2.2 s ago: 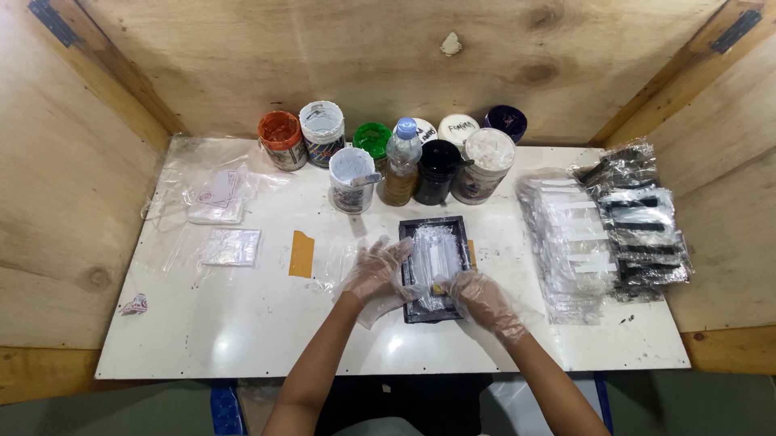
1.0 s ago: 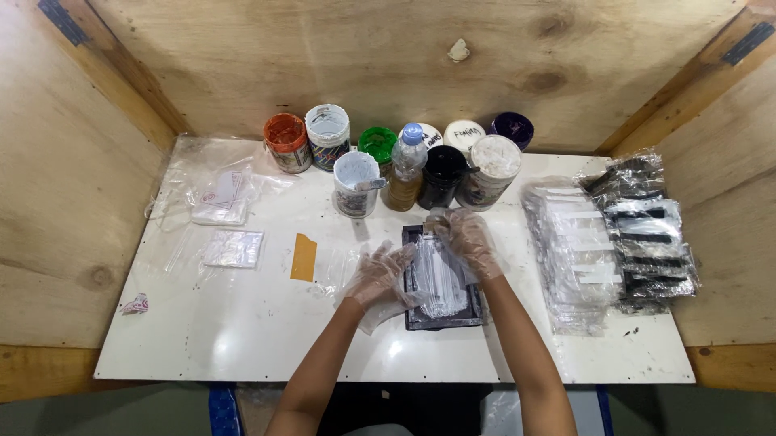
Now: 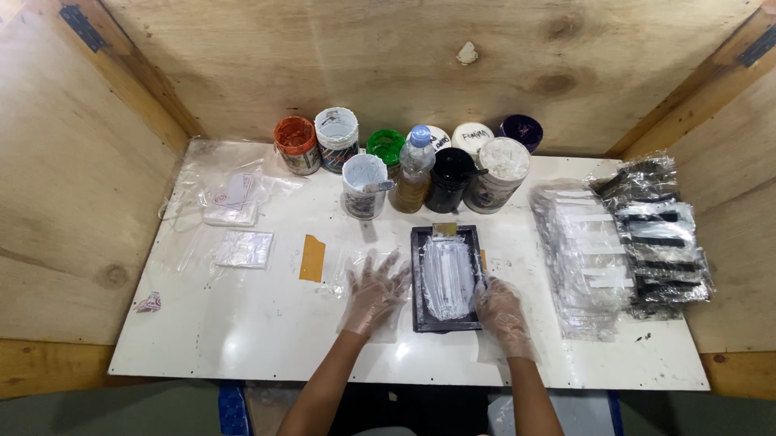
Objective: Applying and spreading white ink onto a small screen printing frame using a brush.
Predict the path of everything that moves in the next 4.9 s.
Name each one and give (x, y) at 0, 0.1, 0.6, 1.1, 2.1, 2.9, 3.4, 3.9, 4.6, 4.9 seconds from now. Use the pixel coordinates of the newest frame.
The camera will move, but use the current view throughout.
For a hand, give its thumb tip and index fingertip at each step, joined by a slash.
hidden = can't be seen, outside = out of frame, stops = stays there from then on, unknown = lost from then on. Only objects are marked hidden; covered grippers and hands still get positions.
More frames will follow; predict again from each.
small black screen printing frame: (447, 277) (451, 275) (509, 267) (428, 273) (411, 272) stops
left hand: (407, 293)/(407, 266) (404, 291)/(408, 268) (405, 286)/(400, 252) (382, 291)/(378, 265) (383, 286)/(376, 270) (495, 362)/(472, 367) (354, 230)/(381, 215) (312, 252)/(320, 221) (288, 271)/(314, 220) (367, 266)/(290, 230)
right hand: (474, 280)/(482, 282) (482, 283)/(488, 281) (543, 287)/(547, 289) (458, 284)/(464, 282) (482, 268)/(475, 258) (455, 236)/(475, 208) (428, 285)/(426, 270) (355, 321)/(350, 325) (366, 318)/(367, 324) (344, 311)/(366, 322)

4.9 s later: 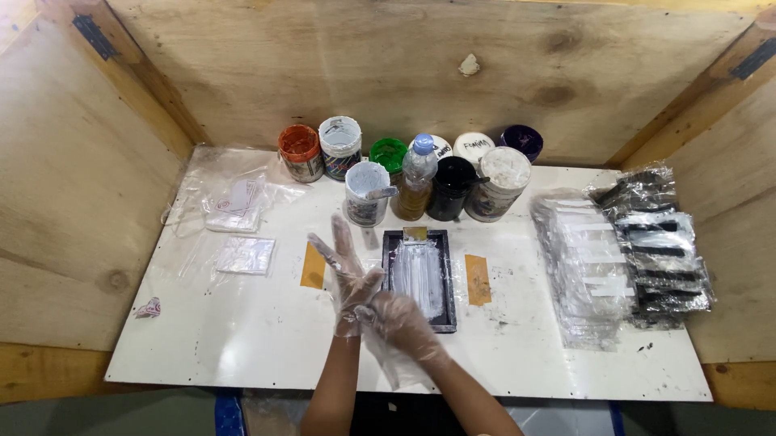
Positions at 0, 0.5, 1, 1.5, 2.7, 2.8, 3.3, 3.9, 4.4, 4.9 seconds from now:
small black screen printing frame: (418, 280) (418, 280) (422, 284) (422, 283) (421, 284) (422, 285) (423, 282) (423, 281) (401, 278) (360, 283)
small yellow squeegee: (415, 234) (415, 234) (418, 236) (418, 267) (412, 235) (414, 236) (401, 229) stops
left hand: (379, 271)/(303, 235) (360, 261)/(342, 222) (391, 296)/(391, 259) (392, 296)/(391, 259) (394, 295)/(392, 259) (396, 294)/(393, 259) (399, 289)/(396, 250) (398, 290)/(390, 280) (374, 288)/(367, 278) (335, 297)/(328, 284)
right hand: (354, 318)/(376, 329) (372, 315)/(381, 330) (421, 244)/(421, 230) (430, 272)/(433, 272) (426, 236)/(427, 234) (427, 235)/(435, 230) (463, 259)/(461, 253) (460, 279)/(459, 267) stops

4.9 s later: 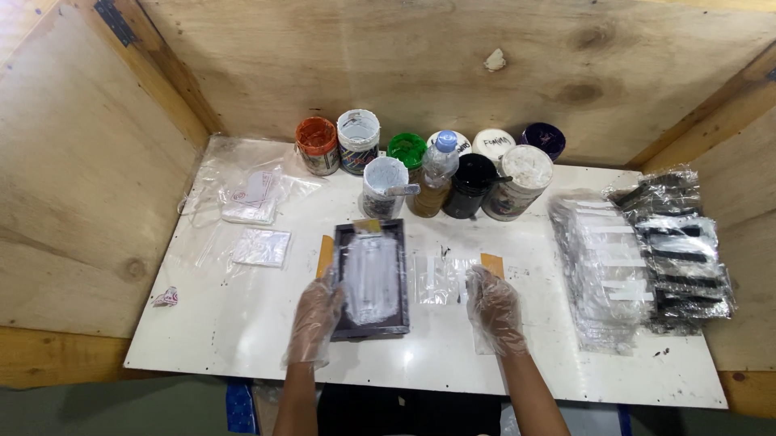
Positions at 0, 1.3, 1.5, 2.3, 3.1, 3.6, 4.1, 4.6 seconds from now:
small black screen printing frame: (371, 279) (398, 279) stops
small yellow squeegee: (367, 226) (367, 226) (367, 226) (383, 233) (379, 284) (367, 295) (359, 259) (375, 303)
left hand: (346, 291)/(339, 278) (373, 286)/(366, 263) (374, 285)/(366, 262) (374, 280)/(372, 271) (369, 281)/(368, 267) (369, 280)/(368, 262) stops
right hand: (467, 277)/(471, 269) (468, 275)/(471, 270) (470, 273)/(470, 268) (409, 231)/(410, 233) (405, 295)/(418, 300) (408, 297)/(413, 295) (404, 265)/(407, 268) (411, 304)/(404, 301)

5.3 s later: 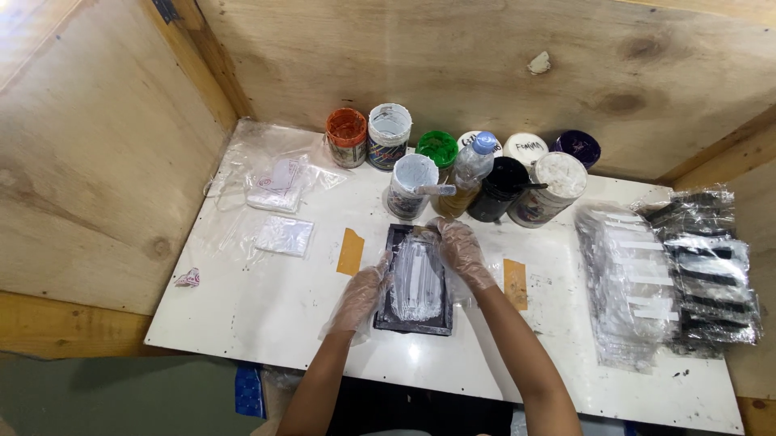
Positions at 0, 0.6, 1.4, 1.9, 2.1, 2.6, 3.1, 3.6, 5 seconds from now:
small black screen printing frame: (416, 279) (416, 279) (421, 275) (369, 268) (349, 265) (381, 271) (354, 260) (359, 263) (397, 271)
left hand: (391, 277)/(391, 258) (390, 281)/(389, 254) (398, 289)/(390, 285) (348, 278)/(340, 277) (328, 276)/(319, 273) (356, 280)/(349, 279) (332, 273)/(323, 272) (339, 268)/(327, 268) (378, 278)/(369, 272)
right hand: (427, 235)/(430, 224) (474, 245)/(477, 256) (498, 286)/(503, 286) (499, 288)/(503, 284) (502, 287)/(506, 286) (503, 284)/(507, 283) (499, 286)/(506, 276) (508, 280)/(516, 277) (502, 282)/(508, 258)

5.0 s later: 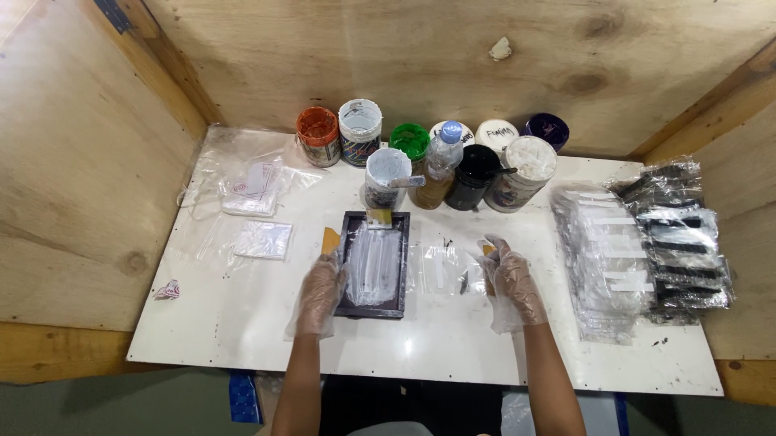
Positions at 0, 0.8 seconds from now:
left hand: (353, 272)/(344, 267) (328, 285)/(347, 270)
right hand: (476, 266)/(481, 243) (488, 256)/(490, 233)

